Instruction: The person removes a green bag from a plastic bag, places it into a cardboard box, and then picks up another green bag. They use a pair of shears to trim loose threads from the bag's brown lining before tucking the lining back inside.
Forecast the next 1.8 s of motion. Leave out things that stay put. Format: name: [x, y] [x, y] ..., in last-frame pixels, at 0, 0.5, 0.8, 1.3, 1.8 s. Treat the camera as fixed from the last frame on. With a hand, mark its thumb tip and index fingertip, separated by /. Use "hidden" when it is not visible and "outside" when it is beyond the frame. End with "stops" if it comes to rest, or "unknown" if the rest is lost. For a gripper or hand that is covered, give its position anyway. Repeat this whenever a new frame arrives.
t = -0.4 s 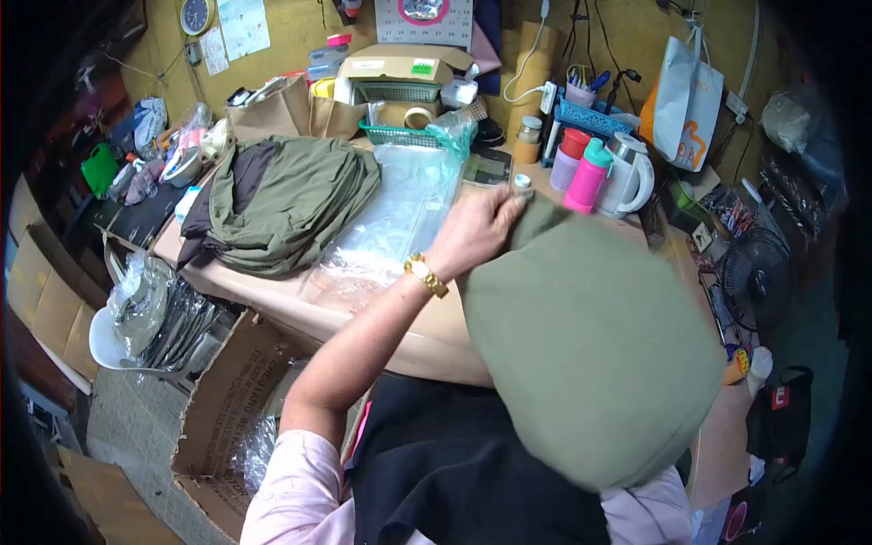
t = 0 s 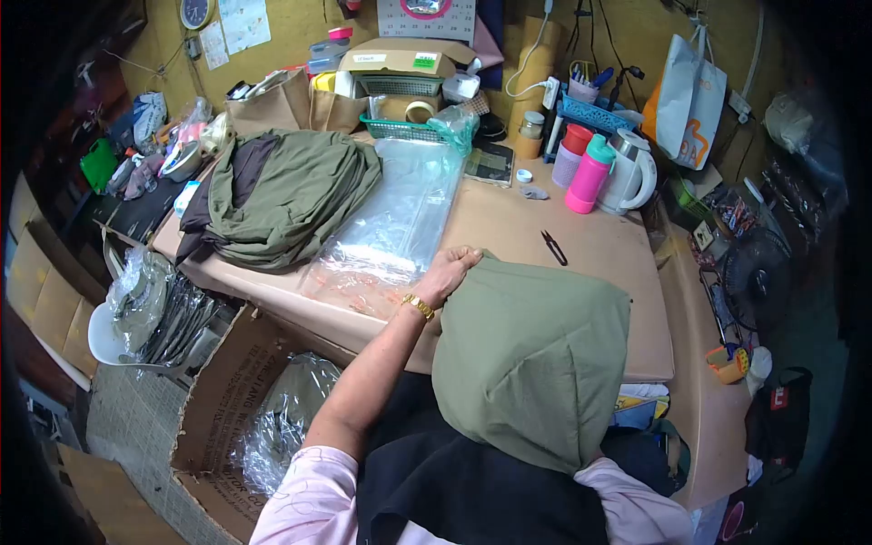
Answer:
olive green fabric bag: [531, 357] [562, 320] [479, 189] [398, 260] [521, 286]
left hand: [482, 248]/[483, 264] [435, 218]/[436, 219] [552, 344]/[558, 333] [326, 118]/[346, 100] [380, 327]/[383, 298]
right hand: [514, 267]/[498, 251] [527, 265]/[511, 249] [494, 217]/[487, 202] [470, 415]/[458, 314] [640, 199]/[608, 179]

